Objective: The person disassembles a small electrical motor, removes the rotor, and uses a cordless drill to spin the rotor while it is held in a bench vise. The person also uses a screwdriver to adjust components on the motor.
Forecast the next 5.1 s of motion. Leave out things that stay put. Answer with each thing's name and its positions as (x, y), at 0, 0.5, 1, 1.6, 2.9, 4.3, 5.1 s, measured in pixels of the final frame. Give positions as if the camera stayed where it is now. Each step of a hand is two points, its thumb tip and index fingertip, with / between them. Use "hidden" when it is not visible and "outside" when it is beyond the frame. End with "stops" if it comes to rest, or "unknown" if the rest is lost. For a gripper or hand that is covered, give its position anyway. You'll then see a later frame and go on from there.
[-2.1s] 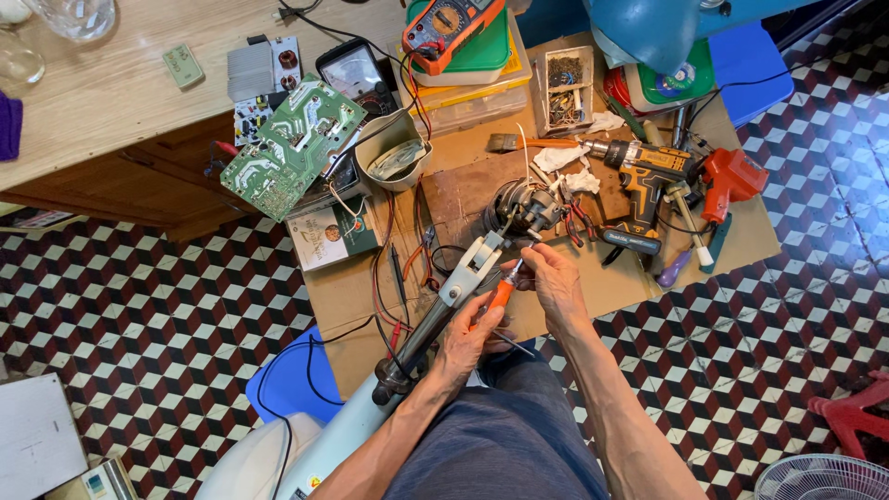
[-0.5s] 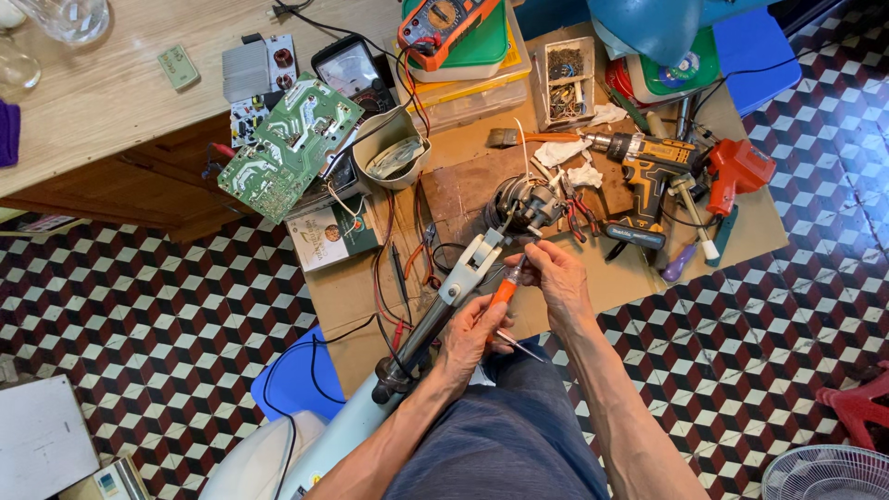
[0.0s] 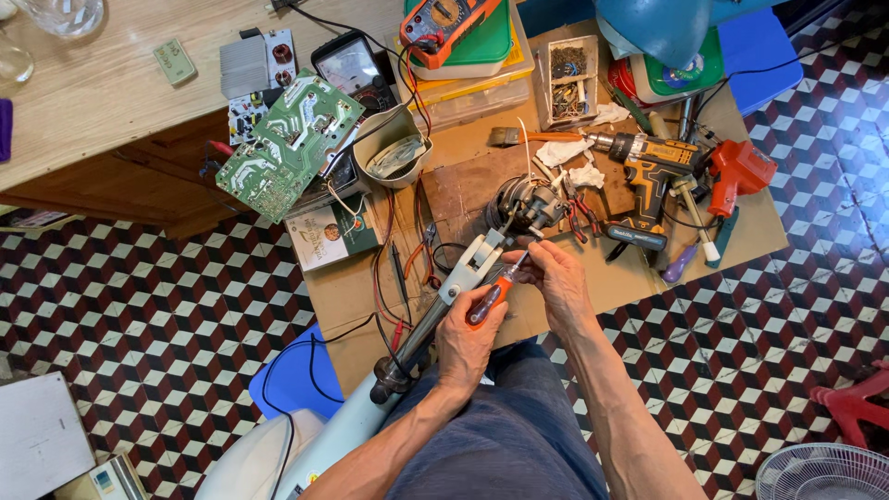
orange-handled screwdriver: (497, 293) (502, 293) (503, 290) (503, 299) (514, 303) (504, 286) (498, 303)
left hand: (505, 306)/(492, 290) (512, 307)/(500, 296) (516, 301)/(496, 287) (488, 291)/(522, 306) (521, 355)/(504, 296) (495, 301)/(503, 309) (471, 313)/(486, 312)
right hand: (536, 245)/(520, 242) (568, 201)/(579, 198) (543, 210)/(545, 213) (537, 209)/(547, 199) (527, 253)/(520, 271) (525, 249)/(510, 257) (521, 256)/(504, 264)

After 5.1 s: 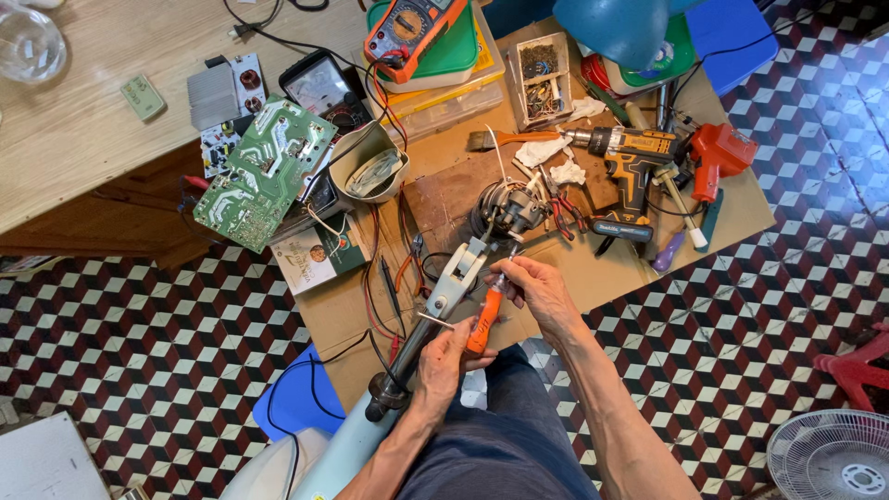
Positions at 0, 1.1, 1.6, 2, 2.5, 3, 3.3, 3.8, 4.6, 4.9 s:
thin metal rod: (436, 321) (509, 356) (519, 357) (513, 351) (513, 351) (515, 350) (516, 349) hidden hidden hidden
left hand: (462, 325)/(479, 321) (497, 351)/(504, 314) (500, 340)/(491, 311) (502, 341)/(488, 309) (498, 339)/(485, 309) (495, 332)/(482, 307) (492, 326)/(489, 307) (491, 318)/(481, 307) (475, 304)/(503, 312) (488, 309)/(499, 319)
right hand: (507, 263)/(492, 272) (505, 261)/(498, 270) (512, 263)/(500, 250) (513, 261)/(498, 253) (512, 262)/(496, 253) (514, 261)/(502, 273) (514, 263)/(497, 266) (546, 210)/(555, 206) (527, 210)/(527, 226) (565, 239)/(555, 240)

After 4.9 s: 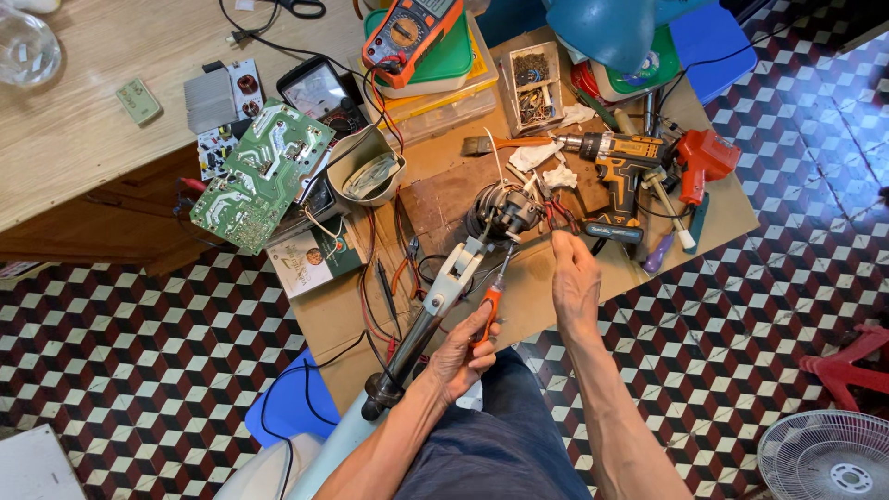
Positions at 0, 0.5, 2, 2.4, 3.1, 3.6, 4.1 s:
orange-handled screwdriver: (490, 300) (485, 313) hidden hidden (534, 267) (562, 270) (562, 270)
thin metal rod: hidden (440, 329) hidden hidden (528, 293) stops
left hand: (482, 307)/(493, 318) (465, 302)/(497, 326) (500, 241)/(490, 237) (502, 239)/(494, 233) (508, 244)/(504, 241) (522, 243)/(515, 240) (519, 248)/(512, 244)
right hand: (556, 237)/(545, 239) (526, 251)/(511, 248) (510, 227)/(505, 232) (520, 234)/(511, 234) (546, 263)/(534, 257) (562, 245)/(553, 231) (531, 224)/(527, 192)

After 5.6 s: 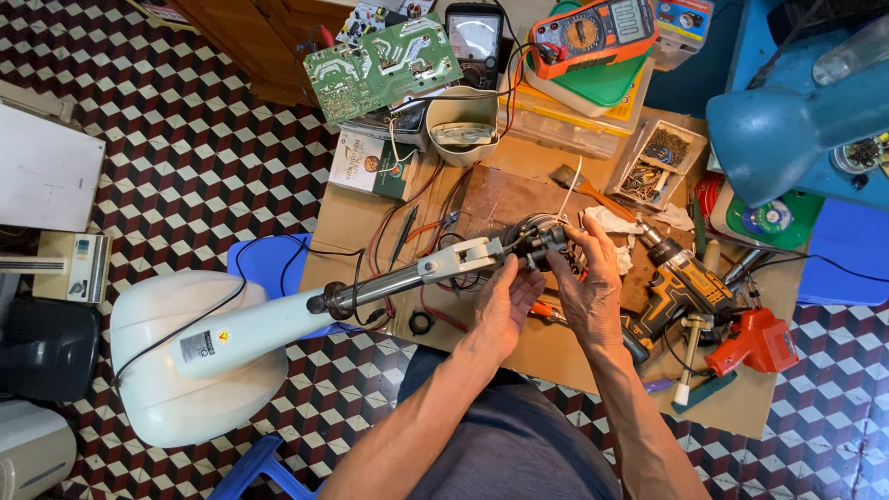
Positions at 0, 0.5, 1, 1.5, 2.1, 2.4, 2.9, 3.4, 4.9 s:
yellow and black cordless drill: (678, 282) (678, 282) (678, 282) (678, 282) (678, 282) (678, 282) (676, 282) (676, 395) (430, 359)
left hand: (515, 260)/(522, 264) (521, 264)/(524, 269) (523, 255)/(525, 269) (524, 262)/(524, 265) (501, 280)/(520, 273) (498, 276)/(504, 264) (417, 291)/(417, 296) (545, 336)/(540, 307) (461, 355)/(449, 340)
right hand: (553, 256)/(568, 230) (550, 256)/(565, 229) (549, 254)/(565, 230) (549, 254)/(564, 231) (549, 256)/(565, 227) (653, 295)/(671, 279) (633, 297)/(658, 308) (648, 425)/(620, 406) (429, 404)/(494, 356)

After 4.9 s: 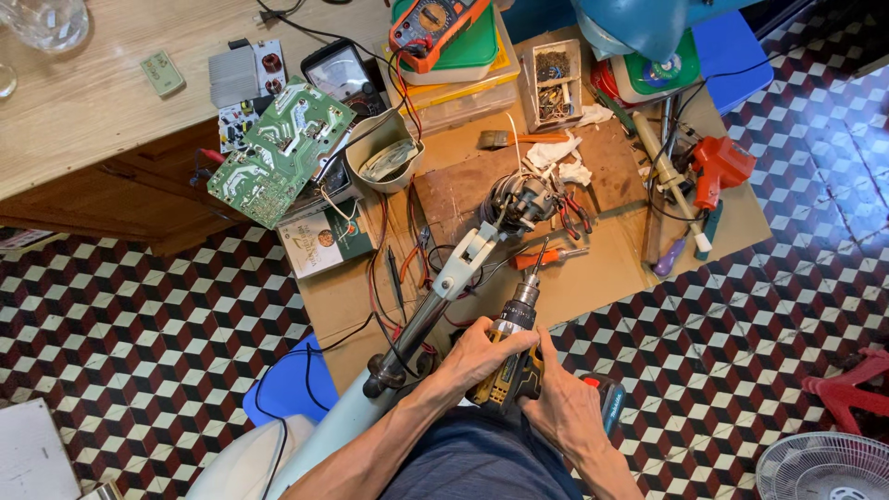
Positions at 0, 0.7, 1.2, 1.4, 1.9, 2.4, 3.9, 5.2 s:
yellow and black cordless drill: (511, 358) (495, 366) (492, 365) (489, 360) (484, 355) (481, 354) (473, 357) (470, 360)
left hand: (532, 337)/(507, 335) (518, 347)/(496, 339) (524, 271)/(510, 246) (525, 251)/(519, 229) (523, 245)/(521, 230) (524, 246)/(524, 230) (525, 250)/(526, 235) (539, 237)/(529, 238)
right hand: (529, 398)/(550, 320) (515, 396)/(532, 321) (510, 392)/(528, 320) (505, 389)/(525, 318) (499, 386)/(520, 314) (497, 386)/(519, 315) (488, 384)/(503, 338) (485, 385)/(500, 360)

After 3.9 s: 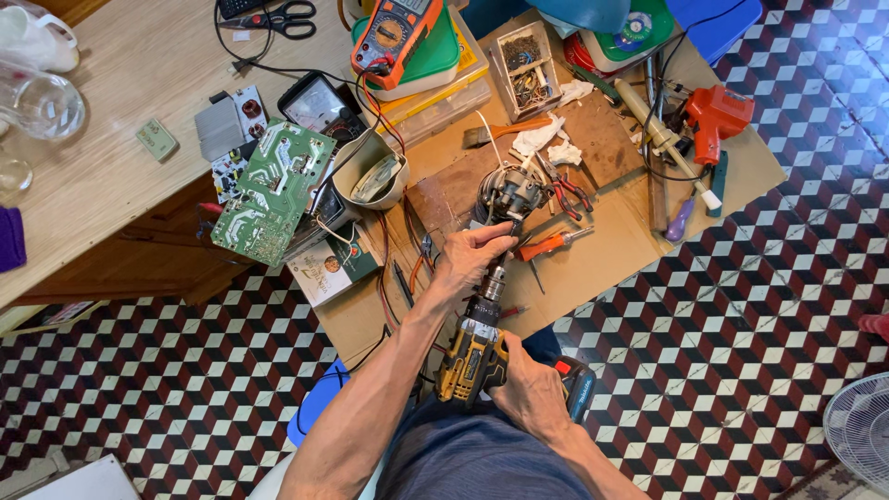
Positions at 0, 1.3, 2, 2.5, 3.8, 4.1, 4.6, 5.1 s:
yellow and black cordless drill: (474, 356) (471, 360) (503, 373) (545, 331) (597, 170) (598, 176) stops
left hand: (508, 240)/(509, 225) (519, 225)/(511, 227) (507, 234)/(510, 231) (478, 226)/(482, 216) (384, 191)/(377, 193) (385, 192)/(377, 192) (381, 191)/(385, 187) (355, 193)/(358, 196)
right hand: (497, 379)/(502, 332) (494, 381)/(504, 354) (535, 400)/(530, 351) (559, 364)/(578, 311) (628, 210)/(641, 159) (621, 241)/(635, 192) (621, 256)/(639, 211) (609, 245)/(626, 204)

